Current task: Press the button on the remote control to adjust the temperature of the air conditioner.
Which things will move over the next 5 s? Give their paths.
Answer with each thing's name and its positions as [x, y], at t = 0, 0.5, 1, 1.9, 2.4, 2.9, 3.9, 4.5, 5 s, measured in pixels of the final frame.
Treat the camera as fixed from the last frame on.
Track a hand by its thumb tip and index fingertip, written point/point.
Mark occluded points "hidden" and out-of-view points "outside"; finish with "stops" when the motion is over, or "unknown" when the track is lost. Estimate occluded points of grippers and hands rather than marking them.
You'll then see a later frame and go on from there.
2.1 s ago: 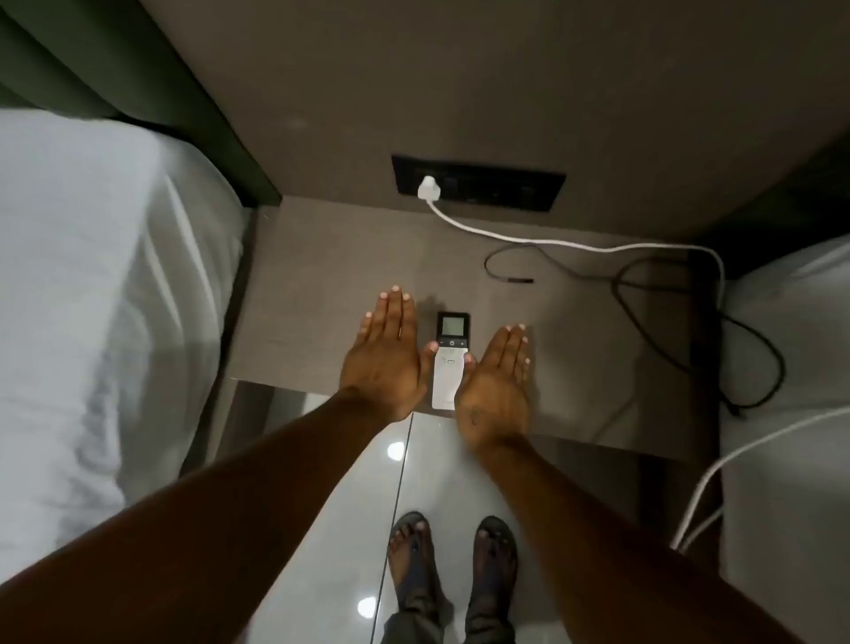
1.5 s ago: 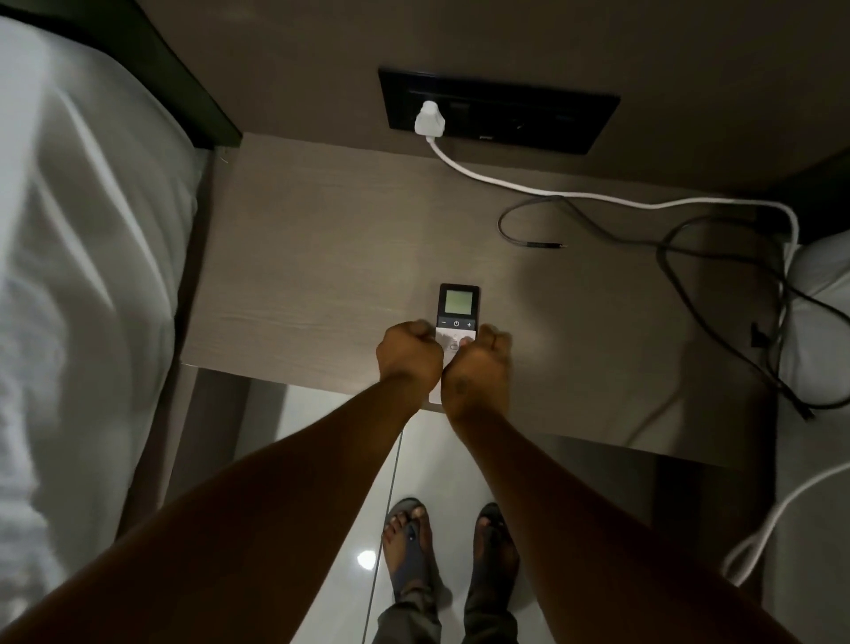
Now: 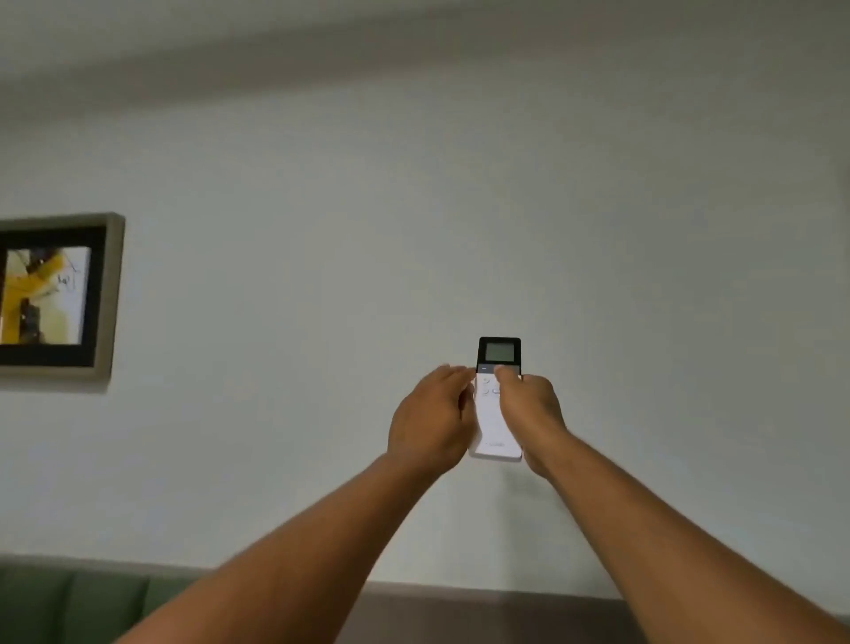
white and black air conditioner remote control: [498, 398] [492, 381] outside hidden hidden hidden hidden hidden hidden
left hand: [470, 382]/[477, 361] [443, 351]/[428, 308] outside unknown
right hand: [501, 377]/[488, 395] [490, 355]/[477, 382] outside unknown

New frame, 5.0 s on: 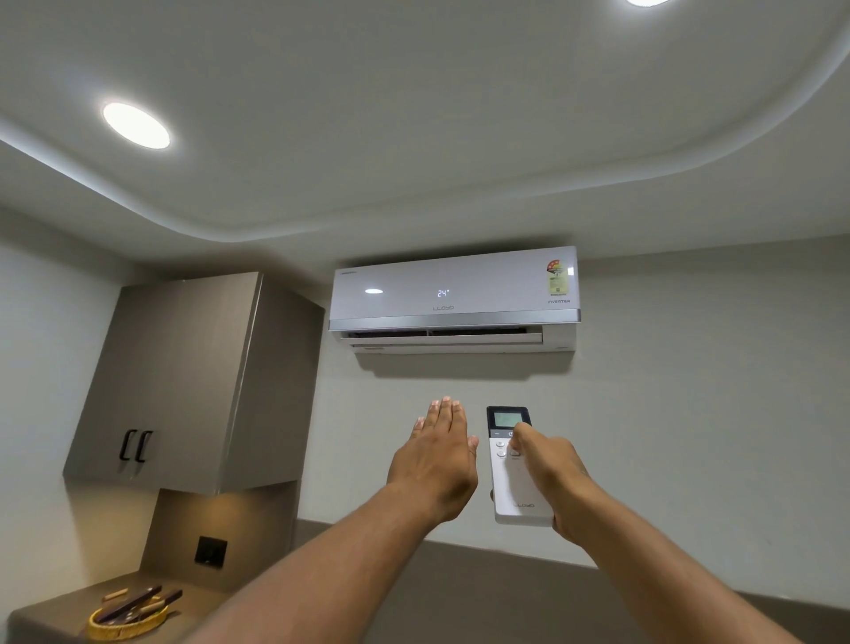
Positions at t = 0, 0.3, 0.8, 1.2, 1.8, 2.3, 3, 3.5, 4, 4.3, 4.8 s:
white and black air conditioner remote control: [515, 463] [513, 462] [513, 463] [512, 473] [515, 475] [507, 469] [508, 464] [511, 473] [499, 468] [528, 471] outside
left hand: [472, 432]/[457, 396] [472, 430]/[457, 394] [473, 432]/[459, 396] [470, 439]/[455, 402] [466, 441]/[453, 404] [457, 433]/[443, 395] [448, 429]/[435, 392] [448, 431]/[435, 393] [453, 442]/[444, 418] [488, 447]/[479, 477] outside
right hand: [512, 443]/[501, 456] [510, 440]/[500, 455] [510, 444]/[500, 458] [510, 451]/[497, 469] [510, 453]/[500, 469] [504, 446]/[495, 462] [503, 442]/[495, 461] [510, 453]/[499, 472] [504, 458]/[488, 466] [532, 459]/[517, 459] outside

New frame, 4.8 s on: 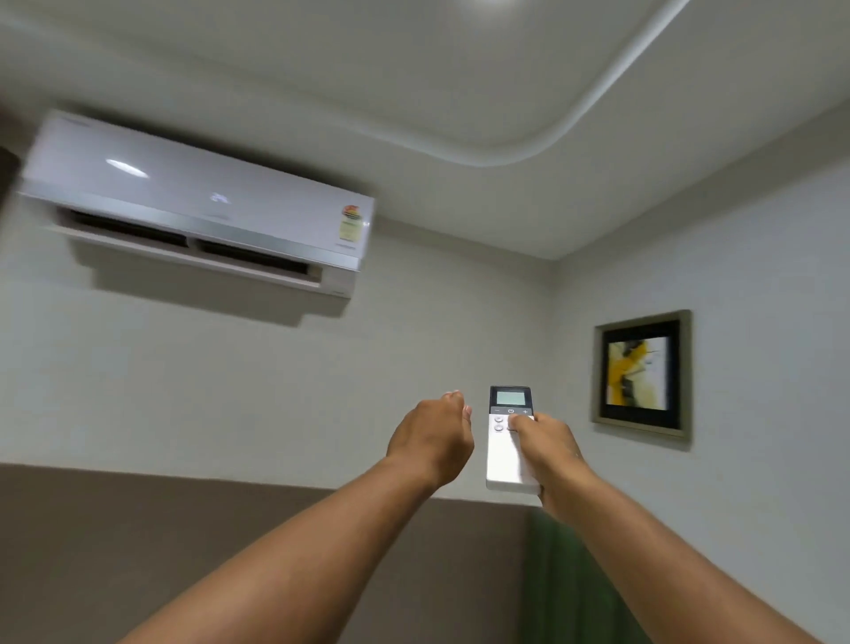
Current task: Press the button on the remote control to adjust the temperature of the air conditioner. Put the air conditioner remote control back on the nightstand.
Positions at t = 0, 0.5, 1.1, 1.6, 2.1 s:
white and black air conditioner remote control: [511, 437] outside outside hidden hidden
left hand: [474, 405]/[468, 425] outside outside unknown
right hand: [523, 422]/[514, 426] outside outside unknown

